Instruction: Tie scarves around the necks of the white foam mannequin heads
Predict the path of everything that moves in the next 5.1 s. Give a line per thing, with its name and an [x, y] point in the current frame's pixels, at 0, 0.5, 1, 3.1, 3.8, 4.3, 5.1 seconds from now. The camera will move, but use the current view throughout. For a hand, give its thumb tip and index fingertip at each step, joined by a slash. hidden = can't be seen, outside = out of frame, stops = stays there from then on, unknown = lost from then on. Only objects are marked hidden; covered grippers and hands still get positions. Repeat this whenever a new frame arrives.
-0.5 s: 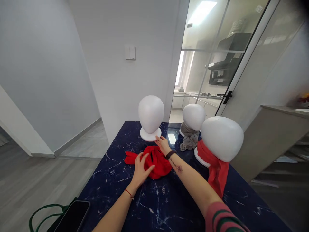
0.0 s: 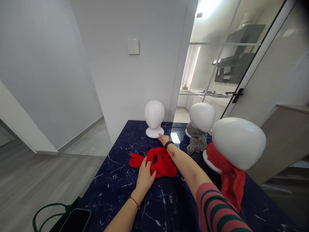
white foam mannequin head: [154, 117] [164, 118] stops
bright red scarf: [158, 163] [157, 163] [160, 175] [138, 133] stops
white foam mannequin head: [237, 145] [237, 145] [237, 145] [241, 144] [171, 145] [169, 150] [169, 150]
coral red scarf: [229, 176] [229, 176] [229, 176] [226, 181] [166, 181] stops
left hand: [154, 170]/[153, 163] [150, 170]/[153, 166] [145, 157]/[146, 157] [218, 177]/[213, 155] [157, 168]/[154, 154] [158, 174]/[162, 171] [158, 170]/[159, 169]

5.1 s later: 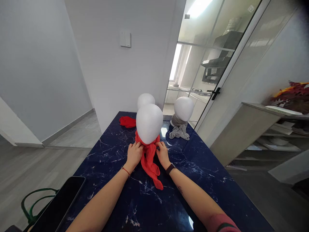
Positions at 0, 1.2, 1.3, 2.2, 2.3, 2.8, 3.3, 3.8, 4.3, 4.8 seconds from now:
coral red scarf: [149, 157] [155, 145] [155, 145] [153, 150] [153, 151] [149, 148] [145, 147] [146, 148] [151, 151] [149, 154]
left hand: [143, 148]/[144, 148] [140, 147]/[142, 147] [140, 147]/[142, 147] [134, 147]/[135, 148] [134, 147]/[135, 149] [136, 147]/[135, 144] [124, 143]/[127, 139] [137, 149]/[140, 147] [146, 156]/[146, 156] [141, 150]/[143, 151]
right hand: [157, 148]/[154, 146] [174, 140]/[172, 139] [176, 139]/[172, 139] [176, 137]/[176, 136] [171, 139]/[174, 136] [149, 149]/[153, 139] [160, 145]/[159, 140] [159, 147]/[158, 141] [159, 147]/[158, 143] [165, 145]/[161, 142]

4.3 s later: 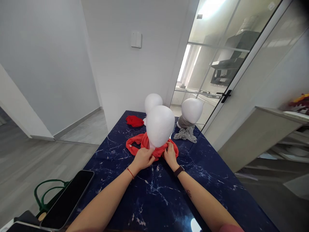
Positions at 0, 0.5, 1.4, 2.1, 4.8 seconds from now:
white foam mannequin head: [160, 128] [160, 128] [162, 127] [226, 108] hidden
coral red scarf: [157, 151] [155, 154] [151, 153] [149, 141] [154, 139]
left hand: [153, 155]/[153, 155] [148, 149]/[150, 150] [142, 148]/[142, 140] [128, 144]/[128, 141] [149, 148]/[149, 139]
right hand: [166, 147]/[164, 143] [171, 146]/[168, 143] [155, 142]/[162, 135] [199, 123]/[201, 120] unknown

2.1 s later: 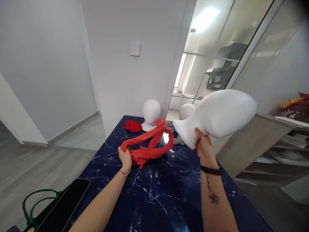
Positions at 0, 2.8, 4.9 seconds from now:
white foam mannequin head: [152, 113] [152, 113] [136, 110]
bright red scarf: [133, 126] hidden [152, 129]
white foam mannequin head: [220, 116] hidden [119, 126]
coral red scarf: [148, 147] [153, 144] [156, 149]
left hand: [126, 150]/[127, 147] [148, 154]/[147, 145] [153, 137]/[155, 132]

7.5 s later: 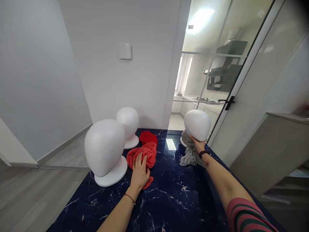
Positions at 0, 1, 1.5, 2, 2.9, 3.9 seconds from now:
coral red scarf: [144, 157] [144, 156] [144, 155] [142, 156] [134, 160] [134, 160]
white foam mannequin head: hidden [196, 127] [205, 134] [220, 145] [162, 177] [161, 178]
gray scarf: hidden [190, 152] [195, 162] [204, 181] outside outside
left hand: [146, 168]/[147, 156] [146, 168]/[147, 156] [141, 166]/[145, 156] [141, 165]/[140, 154] [146, 201]/[148, 187] [151, 225]/[161, 218]

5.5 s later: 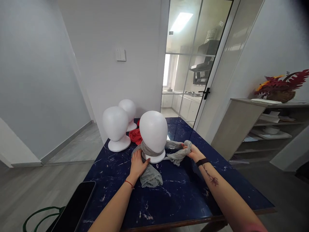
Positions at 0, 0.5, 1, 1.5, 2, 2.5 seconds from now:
gray scarf: [154, 164] [149, 163] [154, 169] [166, 161] [150, 169] [148, 182]
right hand: [186, 138]/[184, 143] [157, 99]/[155, 96] [174, 134]/[164, 130] [181, 166]/[181, 155] [167, 112]/[166, 111] [164, 171]/[152, 168]

